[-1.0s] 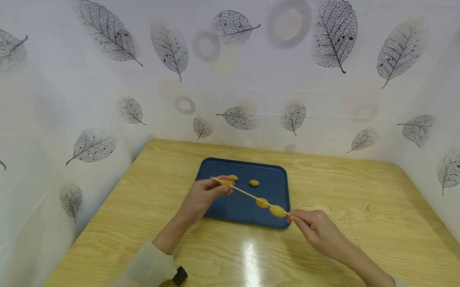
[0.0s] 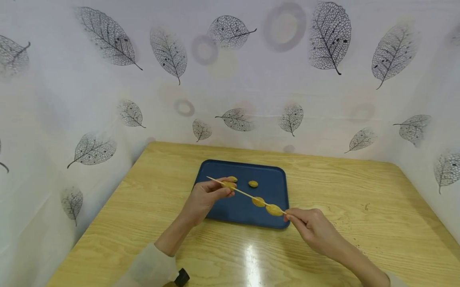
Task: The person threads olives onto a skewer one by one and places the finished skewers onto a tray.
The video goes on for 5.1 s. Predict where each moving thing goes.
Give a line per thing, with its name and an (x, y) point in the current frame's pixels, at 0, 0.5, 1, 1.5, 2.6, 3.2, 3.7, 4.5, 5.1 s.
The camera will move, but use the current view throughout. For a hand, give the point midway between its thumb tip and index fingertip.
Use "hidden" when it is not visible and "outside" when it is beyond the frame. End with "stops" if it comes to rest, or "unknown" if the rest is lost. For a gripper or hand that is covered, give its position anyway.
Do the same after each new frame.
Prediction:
wooden skewer with olives: (250, 196) (248, 196) (246, 195) (245, 195) (244, 195) (244, 196) (244, 199) (276, 192) (283, 193)
yellow-green olive: (229, 185) (230, 185) (231, 186) (232, 188) (236, 190) (237, 193) (237, 195) (270, 189) (278, 190)
left hand: (231, 189) (231, 188) (234, 189) (235, 191) (239, 193) (241, 195) (241, 197) (223, 178) (233, 179)
right hand: (283, 218) (281, 218) (280, 218) (278, 217) (276, 217) (275, 218) (276, 218) (311, 214) (316, 215)

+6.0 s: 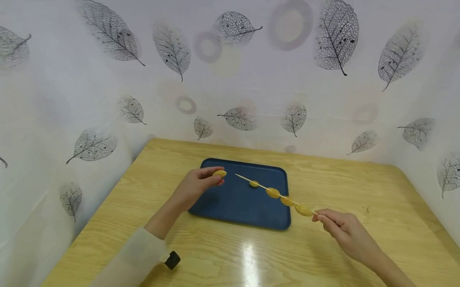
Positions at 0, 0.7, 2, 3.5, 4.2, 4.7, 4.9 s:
wooden skewer with olives: (277, 195) (269, 198) (268, 200) (266, 199) (263, 199) stops
yellow-green olive: (272, 193) (264, 195) (263, 198) (261, 198) (259, 197) stops
yellow-green olive: (220, 174) (223, 179) (226, 180) (232, 182) stops
left hand: (222, 173) (225, 179) (227, 180) (233, 182) stops
right hand: (316, 219) (307, 219) (304, 223) (300, 223) (298, 223) stops

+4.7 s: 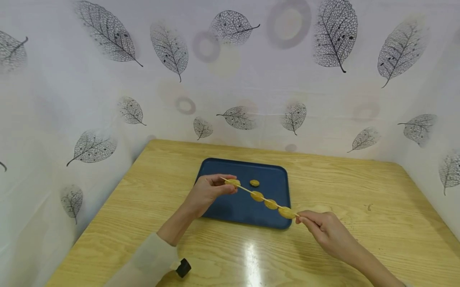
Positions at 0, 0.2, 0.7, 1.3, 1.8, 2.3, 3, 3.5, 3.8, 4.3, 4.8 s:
wooden skewer with olives: (260, 198) (260, 198) (258, 197) (257, 197) (255, 196) (255, 196) (254, 196) (258, 196) (273, 192) (292, 192) (293, 191)
yellow-green olive: (257, 196) (256, 196) (254, 196) (253, 195) (252, 196) (251, 195) (252, 194) (255, 194) (268, 191) (288, 190) (289, 189)
yellow-green olive: (233, 183) (233, 183) (234, 184) (234, 185) (234, 185) (235, 186) (236, 186) (240, 187) (254, 184) (274, 182) (276, 181)
left hand: (234, 183) (235, 183) (235, 185) (237, 186) (237, 187) (238, 188) (239, 187) (242, 188) (240, 186) (249, 181) (254, 181)
right hand: (296, 221) (296, 221) (294, 220) (293, 221) (291, 219) (290, 221) (291, 220) (295, 216) (310, 214) (329, 216) (330, 215)

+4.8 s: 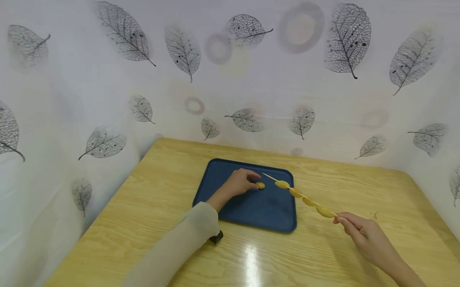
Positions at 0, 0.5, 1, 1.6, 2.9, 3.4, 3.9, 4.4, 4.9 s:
wooden skewer with olives: (300, 195) (299, 194) (296, 198) (285, 201) (280, 202) (276, 203) stops
yellow-green olive: (295, 193) (294, 192) (291, 197) (281, 199) (277, 201) (274, 202) stops
yellow-green olive: (282, 184) (281, 184) (277, 189) (267, 192) (262, 193) (260, 194) stops
yellow-green olive: (260, 185) (259, 184) (242, 178) (241, 180) (240, 183) (242, 185) stops
left hand: (260, 183) (261, 184) (243, 178) (242, 181) (240, 184) (242, 185) (244, 187) stops
right hand: (337, 220) (336, 219) (333, 223) (325, 224) (320, 226) (317, 226) stops

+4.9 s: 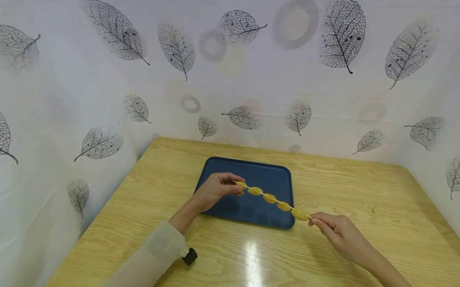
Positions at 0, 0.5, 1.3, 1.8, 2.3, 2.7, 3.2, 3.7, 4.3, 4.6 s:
wooden skewer with olives: (271, 199) (270, 198) (257, 185) (253, 180) (252, 183) (251, 184) (247, 182) (248, 183) stops
yellow-green olive: (270, 199) (267, 197) (254, 184) (251, 180) (250, 183) (248, 184) (245, 182) (246, 183) stops
yellow-green olive: (255, 191) (253, 190) (241, 180) (239, 176) (238, 178) (237, 181) stops
yellow-green olive: (241, 185) (241, 185) (230, 176) (227, 173) (228, 176) (227, 179) stops
left hand: (242, 186) (241, 185) (205, 170) (201, 177) (204, 188) (204, 192) stops
right hand: (311, 223) (309, 222) (293, 205) (287, 197) (285, 198) (283, 197) (279, 191) (281, 192) (281, 199) (281, 200)

